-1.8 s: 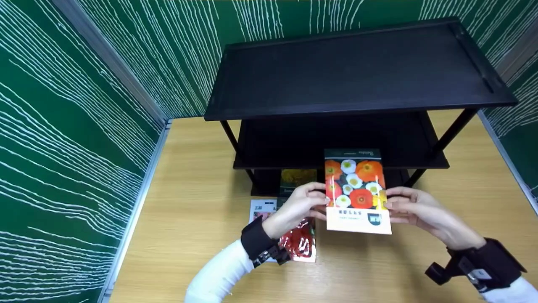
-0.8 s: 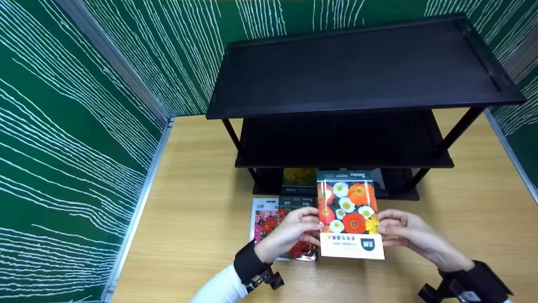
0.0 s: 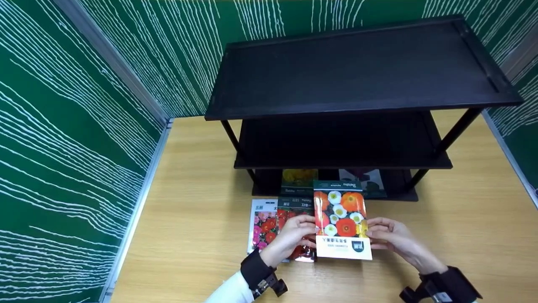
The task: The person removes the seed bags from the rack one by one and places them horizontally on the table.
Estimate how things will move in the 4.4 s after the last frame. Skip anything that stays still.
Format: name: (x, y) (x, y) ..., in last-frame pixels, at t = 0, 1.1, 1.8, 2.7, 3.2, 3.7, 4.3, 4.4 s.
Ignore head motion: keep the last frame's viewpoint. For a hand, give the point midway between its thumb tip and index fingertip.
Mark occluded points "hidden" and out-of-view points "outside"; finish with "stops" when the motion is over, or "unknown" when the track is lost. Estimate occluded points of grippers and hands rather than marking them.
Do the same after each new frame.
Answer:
orange and white poppy seed bag: (341, 219) (334, 227) (333, 231) stops
left hand: (330, 224) (326, 230) (326, 235) (323, 233) (316, 227) (310, 214) (306, 200) (306, 199)
right hand: (376, 227) (367, 234) (367, 239) (367, 239) (367, 235) (357, 225) (341, 207) (341, 205)

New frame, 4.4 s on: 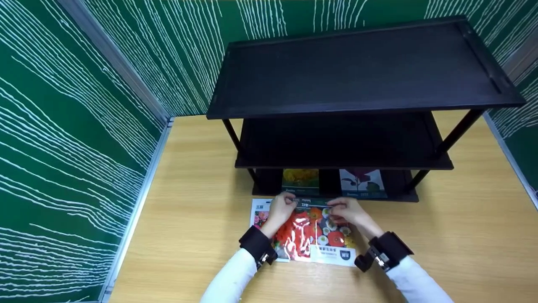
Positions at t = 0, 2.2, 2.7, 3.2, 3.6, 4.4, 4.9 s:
yellow sunflower seed bag: (301, 177) (301, 176) (303, 176) (305, 177) (310, 177) (320, 180) (326, 183)
left hand: (306, 198) (294, 171) unknown
right hand: (341, 205) (334, 174) (336, 176) (337, 178) (343, 181) (352, 185) (356, 190)

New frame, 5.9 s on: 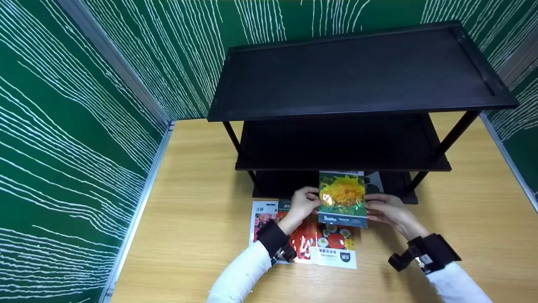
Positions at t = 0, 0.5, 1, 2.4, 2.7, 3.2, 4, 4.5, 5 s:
yellow sunflower seed bag: (342, 194) (351, 200) (357, 208) (363, 236) stops
left hand: (333, 195) (340, 202) (346, 211) (352, 239) (352, 241) (352, 239) (351, 223) (355, 203) (354, 191)
right hand: (373, 200) (382, 208) (389, 217) (396, 247) (395, 249) (397, 246) (404, 230) (400, 209) (397, 192)

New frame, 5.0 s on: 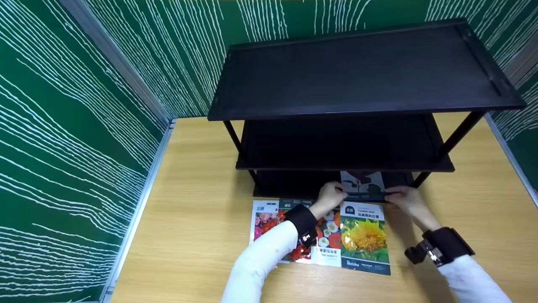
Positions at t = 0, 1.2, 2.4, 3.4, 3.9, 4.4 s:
purple leaf seed bag: (361, 179) (361, 180) (364, 182) (366, 185) (368, 192) (370, 199)
right hand: (399, 191) (393, 177) (395, 187) (400, 193) (403, 200) (407, 211)

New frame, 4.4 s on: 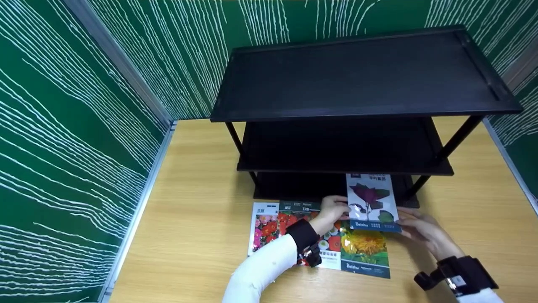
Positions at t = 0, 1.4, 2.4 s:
purple leaf seed bag: (371, 198) (384, 226) hidden
left hand: (361, 203) (372, 230) unknown
right hand: (408, 214) (418, 245) unknown

